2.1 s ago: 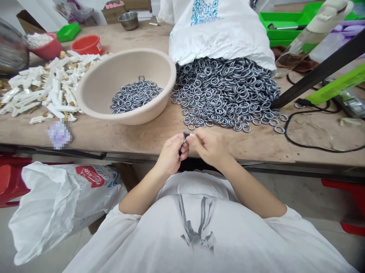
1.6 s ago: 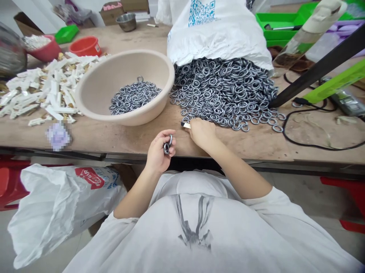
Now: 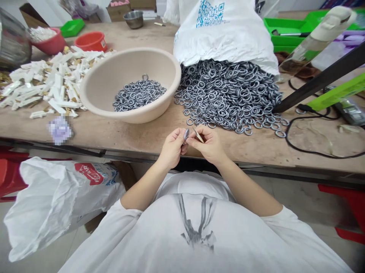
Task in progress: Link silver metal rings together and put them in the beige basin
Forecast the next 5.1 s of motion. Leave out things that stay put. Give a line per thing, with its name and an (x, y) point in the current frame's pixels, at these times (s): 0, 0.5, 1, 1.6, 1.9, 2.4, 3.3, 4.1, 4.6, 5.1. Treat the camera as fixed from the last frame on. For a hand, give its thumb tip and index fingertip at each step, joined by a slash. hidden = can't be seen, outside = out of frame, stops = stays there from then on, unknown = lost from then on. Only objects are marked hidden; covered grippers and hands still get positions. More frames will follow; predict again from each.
small knife with cream handle: (198, 136) (199, 134) (200, 130) (203, 125) (192, 137) (188, 121) (200, 135) (209, 126) (199, 122) (210, 123)
bunch of silver metal rings: (185, 139) (188, 138) (189, 141) (191, 147) (182, 148) (174, 143) (187, 150) (173, 119) hidden hidden
left hand: (191, 129)/(186, 138) (192, 129)/(188, 138) (196, 131)/(193, 139) (195, 136)/(187, 147) (189, 132)/(183, 142) (179, 135)/(181, 131) (195, 135)/(191, 144) (173, 111)/(170, 126) (183, 114)/(185, 112) (194, 126)/(197, 126)
right hand: (186, 139)/(192, 138) (189, 135)/(190, 136) (192, 133)/(189, 136) (196, 127)/(203, 138) (182, 139)/(184, 132) (190, 121)/(191, 122) (190, 136)/(186, 134) (208, 121)/(211, 135) (198, 125)/(197, 122) (201, 120)/(197, 127)

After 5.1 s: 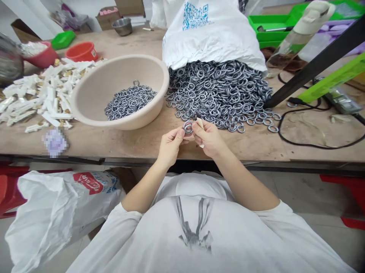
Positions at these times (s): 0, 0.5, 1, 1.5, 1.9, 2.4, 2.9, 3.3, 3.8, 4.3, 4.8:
small knife with cream handle: (200, 124) (197, 131) (201, 131) (187, 144) (197, 126) (191, 144) (188, 147) (188, 144) (190, 126) (193, 132) (184, 146)
bunch of silver metal rings: (188, 128) (187, 136) (182, 138) (180, 139) (183, 144) (181, 144) (181, 143) (182, 142) (174, 141) (181, 149) (180, 146)
left hand: (186, 128)/(189, 128) (190, 135)/(189, 138) (184, 131)/(184, 141) (179, 129)/(177, 142) (182, 131)/(181, 149) (185, 137)/(186, 144) (181, 132)/(179, 147) (183, 135)/(181, 148) (173, 134)/(178, 134) (186, 134)/(186, 148) (182, 133)/(178, 149)
right hand: (191, 123)/(190, 130) (189, 129)/(189, 131) (190, 133)/(191, 138) (181, 150)/(192, 151) (192, 131)/(200, 142) (178, 149)/(183, 139) (183, 150)/(192, 153) (184, 143)/(195, 152) (190, 128)/(191, 126) (182, 136)/(184, 138) (181, 148)/(189, 151)

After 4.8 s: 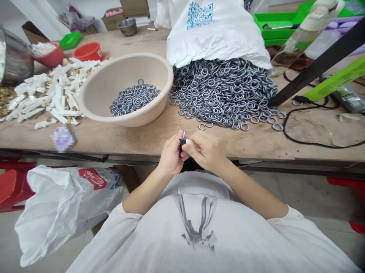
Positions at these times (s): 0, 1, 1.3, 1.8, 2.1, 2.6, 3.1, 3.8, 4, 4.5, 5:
small knife with cream handle: (187, 142) (200, 126) (198, 125) (200, 127) (196, 131) (191, 141) (205, 126) (214, 124) (215, 125) (213, 129) (202, 135)
bunch of silver metal rings: (182, 142) (179, 143) (177, 145) (185, 141) (187, 144) (185, 143) (181, 145) (177, 151) (180, 150) (181, 148) (191, 139)
left hand: (185, 129)/(181, 145) (185, 134)/(185, 133) (180, 134)/(182, 134) (188, 129)/(189, 137) (190, 133)/(188, 145) (190, 137)/(183, 149) (188, 137)/(190, 136) (187, 138)/(183, 137) (192, 141)/(187, 138) (189, 132)/(186, 141) (194, 133)/(190, 143)
right hand: (184, 144)/(192, 147) (198, 129)/(203, 128) (199, 128)/(203, 126) (189, 126)/(191, 135) (187, 132)/(189, 130) (187, 142)/(193, 151) (203, 129)/(207, 127) (211, 127)/(215, 125) (214, 127)/(217, 126) (210, 130)/(212, 133) (194, 133)/(193, 134)

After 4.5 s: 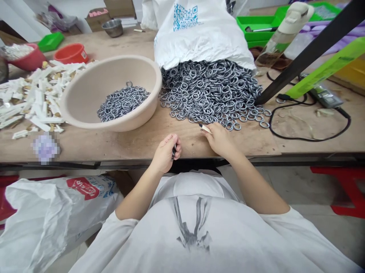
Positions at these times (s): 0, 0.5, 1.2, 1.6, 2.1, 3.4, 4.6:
small knife with cream handle: (205, 129) (194, 136) (185, 141) (185, 142) (193, 128) (188, 138) (185, 143)
bunch of silver metal rings: (174, 150) (183, 141) (180, 141) (178, 142) (181, 146) (179, 154) (179, 154)
left hand: (181, 134)/(178, 143) (185, 135)/(183, 145) (184, 136)/(177, 147) (182, 135)/(176, 147) (185, 139)/(180, 151) (174, 132)/(188, 139) (185, 139)/(179, 147)
right hand: (202, 131)/(204, 134) (186, 136)/(185, 136) (181, 143)/(190, 152) (181, 143)/(189, 151) (188, 129)/(191, 137) (188, 142)/(185, 143) (182, 147)/(190, 152)

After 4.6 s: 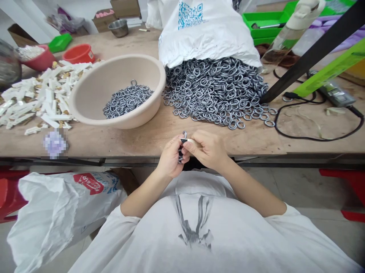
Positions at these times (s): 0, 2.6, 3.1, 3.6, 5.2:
small knife with cream handle: (188, 140) (284, 127) (285, 127) (277, 127) (260, 128)
right hand: (185, 144)/(192, 150) (277, 117)/(266, 130) (277, 118)/(264, 130) (272, 118)/(256, 131) (251, 120)/(243, 132)

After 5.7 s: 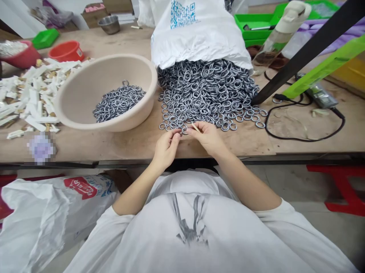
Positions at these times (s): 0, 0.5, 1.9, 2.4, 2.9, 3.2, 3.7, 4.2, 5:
small knife with cream handle: (196, 128) (194, 134) (192, 131) (182, 148) (184, 143) (183, 130) (186, 147) (180, 153) (187, 125)
bunch of silver metal rings: (184, 130) (183, 145) (171, 146) (175, 146) (177, 151) (172, 149) (175, 147) (175, 147) (169, 150)
left hand: (179, 135)/(183, 137) (185, 140)/(183, 153) (173, 138)/(176, 140) (174, 137)/(174, 150) (178, 144)/(177, 157) (173, 143)/(175, 148) (176, 141)/(174, 151) (176, 140)/(173, 153) (171, 141)/(172, 142)
right hand: (184, 131)/(186, 133) (189, 139)/(190, 142) (177, 135)/(184, 140) (179, 149)/(190, 156) (182, 141)/(193, 151) (181, 132)/(182, 130) (170, 153)/(181, 152) (173, 156)/(188, 160) (185, 128)/(188, 130)

